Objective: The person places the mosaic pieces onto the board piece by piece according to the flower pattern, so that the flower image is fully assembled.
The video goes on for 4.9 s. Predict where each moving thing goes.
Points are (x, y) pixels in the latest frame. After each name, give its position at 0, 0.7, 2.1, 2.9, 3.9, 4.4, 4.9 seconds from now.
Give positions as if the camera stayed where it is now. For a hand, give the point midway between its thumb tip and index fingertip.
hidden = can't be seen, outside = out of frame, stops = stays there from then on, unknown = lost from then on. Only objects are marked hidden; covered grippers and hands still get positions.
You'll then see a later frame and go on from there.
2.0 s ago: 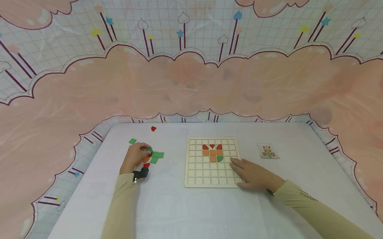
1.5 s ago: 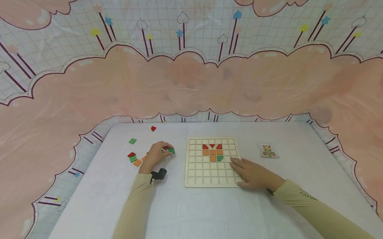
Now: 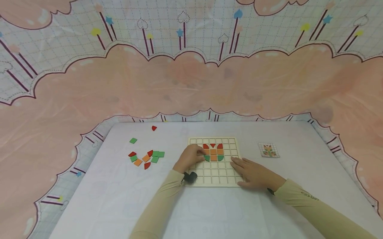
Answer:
green square piece: (162, 154) (162, 154) (162, 154) (167, 153) (169, 153) (172, 152) (183, 152)
left hand: (202, 157) (201, 158) (156, 151) (164, 153) (165, 153) (168, 152) (179, 153)

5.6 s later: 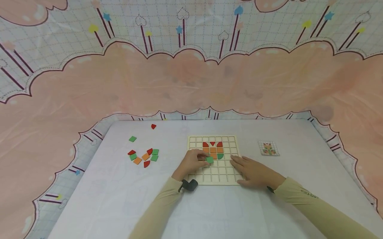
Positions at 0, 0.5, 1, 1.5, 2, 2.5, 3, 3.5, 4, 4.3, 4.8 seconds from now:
red quarter-circle piece: (150, 151) (150, 151) (150, 151) (150, 151) (150, 151) (150, 151) (150, 151) (150, 151) (150, 150) (154, 147) (165, 147)
green square piece: (156, 151) (156, 151) (156, 151) (156, 151) (156, 151) (156, 151) (156, 151) (156, 151) (156, 151) (159, 151) (167, 154)
left hand: (205, 161) (210, 163) (209, 162) (210, 163) (210, 164) (204, 160) (172, 147) (147, 147) (148, 150) (152, 148) (161, 147)

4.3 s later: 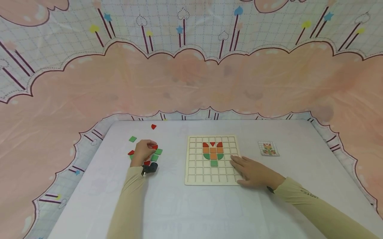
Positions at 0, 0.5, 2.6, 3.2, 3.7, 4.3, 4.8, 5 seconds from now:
red quarter-circle piece: (154, 147) (165, 147) (179, 148) (179, 148) (180, 150) stops
green square piece: (159, 151) (167, 154) (170, 157) stops
left hand: (152, 148) (161, 147) (174, 147) (176, 149) (175, 150) (177, 152) stops

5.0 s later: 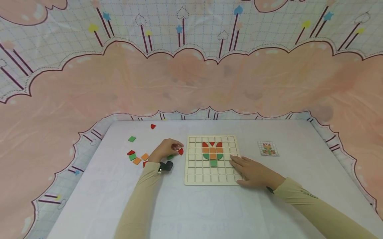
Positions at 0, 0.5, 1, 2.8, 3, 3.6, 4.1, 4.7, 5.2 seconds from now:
red quarter-circle piece: (181, 151) (182, 152) (191, 150) (205, 163) stops
left hand: (177, 151) (178, 151) (187, 151) (201, 163) (200, 163) (201, 163) (201, 163) (177, 152) (150, 157)

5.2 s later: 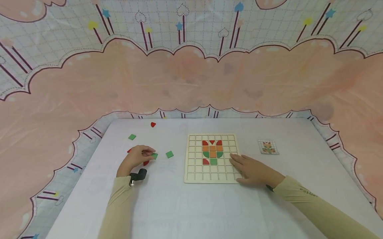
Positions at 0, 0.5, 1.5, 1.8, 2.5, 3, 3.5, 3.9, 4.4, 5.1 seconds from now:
red quarter-circle piece: (146, 163) (146, 161) (162, 158) (162, 159) (161, 156) (165, 159) (166, 159) stops
green square piece: (154, 156) (154, 156) (161, 151) stops
left hand: (150, 155) (144, 162) (159, 160) (158, 161) (155, 157) (160, 157) (162, 159) (165, 160) stops

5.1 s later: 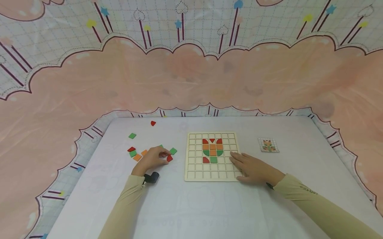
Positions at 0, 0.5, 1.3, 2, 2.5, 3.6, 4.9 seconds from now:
red quarter-circle piece: (169, 158) (173, 158) (197, 156) (217, 158) (221, 160) stops
left hand: (166, 159) (170, 159) (195, 157) (214, 159) (218, 160) (214, 157) (169, 151)

